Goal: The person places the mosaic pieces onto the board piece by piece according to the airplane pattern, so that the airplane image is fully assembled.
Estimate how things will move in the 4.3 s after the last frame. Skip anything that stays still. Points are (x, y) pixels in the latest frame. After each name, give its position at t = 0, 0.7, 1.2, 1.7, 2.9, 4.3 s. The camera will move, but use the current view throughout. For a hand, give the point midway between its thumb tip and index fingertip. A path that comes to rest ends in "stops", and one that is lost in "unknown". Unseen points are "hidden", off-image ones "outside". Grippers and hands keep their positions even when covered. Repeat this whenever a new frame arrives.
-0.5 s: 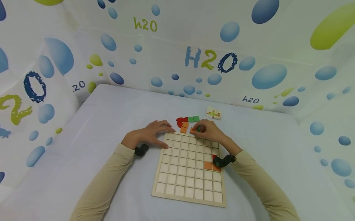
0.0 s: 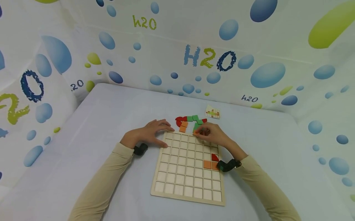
orange square tile: (195, 133) (199, 139) (202, 145) (202, 149) (210, 160) (212, 171)
right hand: (192, 135) (196, 140) (199, 146) (200, 150) (209, 160) (210, 173)

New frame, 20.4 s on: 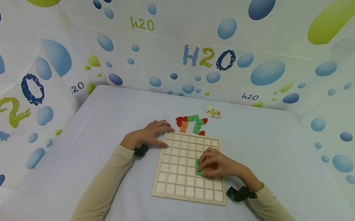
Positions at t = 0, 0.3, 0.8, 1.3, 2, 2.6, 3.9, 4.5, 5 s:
right hand: (197, 174) (196, 174) (196, 175) (196, 164) (194, 152) (197, 141) (193, 132) stops

